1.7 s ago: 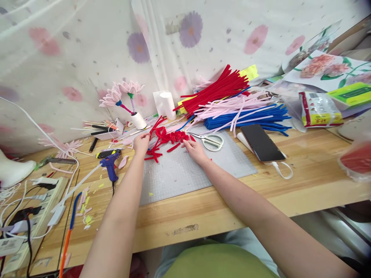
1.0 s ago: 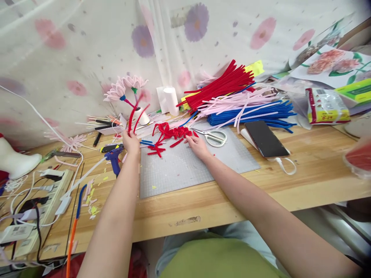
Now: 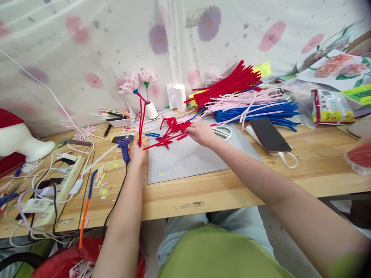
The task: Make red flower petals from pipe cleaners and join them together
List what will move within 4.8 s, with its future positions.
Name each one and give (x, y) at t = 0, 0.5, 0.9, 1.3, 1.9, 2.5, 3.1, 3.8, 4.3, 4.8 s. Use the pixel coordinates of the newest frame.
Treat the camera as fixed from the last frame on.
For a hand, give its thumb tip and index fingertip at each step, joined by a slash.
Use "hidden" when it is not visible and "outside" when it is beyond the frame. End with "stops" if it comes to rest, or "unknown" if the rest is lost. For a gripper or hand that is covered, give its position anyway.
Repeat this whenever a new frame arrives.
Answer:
long red pipe cleaner: (141, 124) (141, 142) stops
folded red pipe cleaner stem: (200, 126) (194, 126) (183, 129) (188, 144) (188, 143) (176, 134) (185, 146) stops
left hand: (143, 143)/(141, 139) (169, 138)/(173, 141) (181, 141)/(185, 143) (188, 151)/(191, 149) (193, 153)/(193, 154) (183, 147)/(183, 146) (189, 156)/(188, 156) (189, 160)/(186, 160) stops
right hand: (187, 133)/(187, 133) (184, 124)/(184, 128) (184, 123)/(179, 128) (183, 128)/(176, 133) (184, 127)/(181, 136) (184, 136)/(181, 136) (183, 135)/(183, 138) (186, 128)/(186, 131) (186, 128)/(188, 129) (186, 129)/(191, 131)

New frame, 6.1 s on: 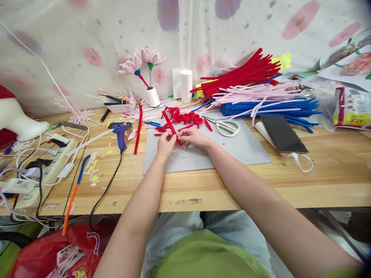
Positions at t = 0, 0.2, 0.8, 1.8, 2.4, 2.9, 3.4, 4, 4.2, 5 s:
folded red pipe cleaner stem: (172, 127) (172, 128) (178, 124) (170, 128) (168, 130) (168, 130) (167, 132) (164, 130) (164, 127) (154, 131)
short red pipe cleaner piece: hidden (160, 135) (165, 133) (174, 134) (179, 133) (176, 133) (174, 137) (171, 139) (175, 139) (165, 134)
left hand: (177, 135)/(174, 137) (178, 137)/(176, 138) (164, 137)/(164, 134) (176, 131)/(168, 128) (171, 131)/(168, 131) (172, 131)/(169, 131) (173, 129)/(169, 129) (163, 125)/(158, 125) (166, 125)/(164, 126) (156, 126)/(154, 129)
right hand: (178, 139)/(180, 139) (179, 142)/(180, 140) (183, 135)/(184, 127) (175, 137)/(177, 137) (180, 134)/(181, 129) (179, 134)/(175, 126) (177, 136)/(171, 132) (177, 143)/(165, 135) (175, 137)/(168, 133) (174, 135)/(175, 134)

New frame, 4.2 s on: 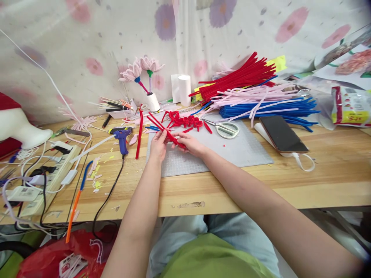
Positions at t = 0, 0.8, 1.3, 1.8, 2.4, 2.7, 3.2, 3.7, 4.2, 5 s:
folded red pipe cleaner stem: (165, 131) (155, 135) (157, 135) (169, 133) (177, 130) (175, 132) (178, 129) (177, 128) (176, 129) (186, 133)
short red pipe cleaner piece: (176, 142) (166, 138) (167, 139) hidden hidden hidden hidden hidden hidden hidden
short red pipe cleaner piece: hidden hidden (173, 136) (182, 144) (179, 144) (180, 143) hidden hidden hidden hidden
left hand: (166, 129)/(165, 130) (157, 130)/(155, 133) (162, 131)/(160, 133) (175, 134)/(171, 129) (179, 136)/(174, 131) (183, 140)/(181, 135) (178, 139)/(175, 138) (174, 135)/(173, 135) (168, 133)/(168, 133) (179, 137)/(176, 136)
right hand: (176, 140)/(169, 137) (175, 138)/(175, 138) (178, 138)/(178, 139) (179, 136)/(178, 137) (181, 132)/(183, 132) (181, 132)/(183, 129) (182, 130)/(185, 130) (180, 132)/(183, 132) (181, 130)/(184, 130) (184, 128)/(186, 130)

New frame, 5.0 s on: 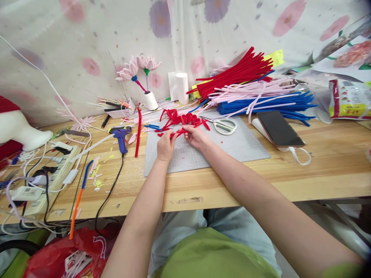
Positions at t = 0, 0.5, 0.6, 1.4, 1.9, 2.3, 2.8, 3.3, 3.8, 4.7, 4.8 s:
folded red pipe cleaner stem: (184, 130) (189, 127) (190, 126) (171, 126) (172, 130) (170, 131) (181, 126) (171, 132) (162, 131) stops
left hand: (177, 135)/(174, 134) (181, 137)/(178, 138) (182, 137)/(178, 137) (176, 134)/(173, 133) (177, 134)/(174, 135) (178, 134)/(174, 133) (179, 137)/(174, 133) (175, 133)/(171, 134) (172, 131)/(167, 132) (166, 129)/(165, 132) (165, 129)/(164, 132)
right hand: (182, 126)/(184, 127) (184, 124)/(193, 122) (185, 122)/(194, 120) (176, 140)/(178, 134) (177, 137)/(179, 135) (179, 133)/(179, 130) (180, 130)/(184, 127) (176, 136)/(179, 133) (170, 139)/(174, 137) (170, 138)/(176, 143) (170, 139)/(176, 143)

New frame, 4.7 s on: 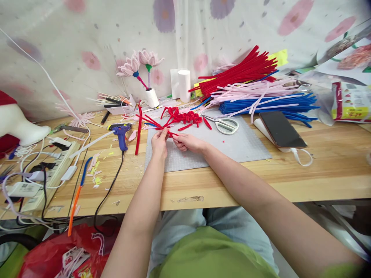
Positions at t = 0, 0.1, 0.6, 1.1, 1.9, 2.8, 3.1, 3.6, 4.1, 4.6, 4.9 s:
folded red pipe cleaner stem: (163, 129) (163, 129) (160, 127) (164, 130) (177, 124) (185, 124) (169, 120) (165, 123) (167, 124) (169, 120) (185, 123)
short red pipe cleaner piece: hidden hidden hidden hidden hidden hidden hidden (170, 130) (181, 132) (181, 135) (190, 131)
left hand: (167, 127)/(167, 129) (166, 127)/(166, 129) (162, 125)/(163, 126) (169, 127)/(172, 129) (183, 135)/(182, 138) (184, 132)/(187, 136) (170, 129)/(172, 133) (164, 129)/(167, 134) (171, 128)/(174, 132) (172, 130)/(175, 135) (185, 134)/(187, 137)
right hand: (171, 136)/(177, 141) (171, 137)/(178, 141) (171, 137)/(177, 141) (169, 137)/(174, 142) (176, 134)/(177, 137) (180, 127)/(183, 130) (179, 131)/(177, 129) (177, 133)/(177, 134) (186, 134)/(187, 132) (188, 134)/(189, 133) (187, 132)/(188, 129)

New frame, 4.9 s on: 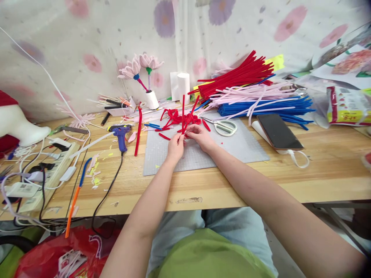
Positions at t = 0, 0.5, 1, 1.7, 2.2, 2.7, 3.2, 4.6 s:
folded red pipe cleaner stem: (184, 125) (175, 125) (181, 126) (192, 128) (189, 127) (196, 124) (195, 125) (169, 134)
short red pipe cleaner piece: (189, 133) (198, 124) (194, 126) (189, 137) (184, 135) (187, 136) (188, 140) (185, 142)
left hand: (185, 135)/(186, 139) (176, 135)/(179, 138) (180, 136)/(183, 141) (184, 140)/(185, 140) (185, 138)/(186, 138) (181, 137)/(181, 138) (184, 136)/(183, 139) (181, 134)/(178, 135)
right hand: (186, 133)/(187, 130) (199, 125)/(203, 122) (199, 124)/(198, 121) (194, 132)/(192, 130) (185, 133)/(188, 134) (192, 124)/(197, 128) (191, 125)/(196, 128) (182, 138)/(187, 133)

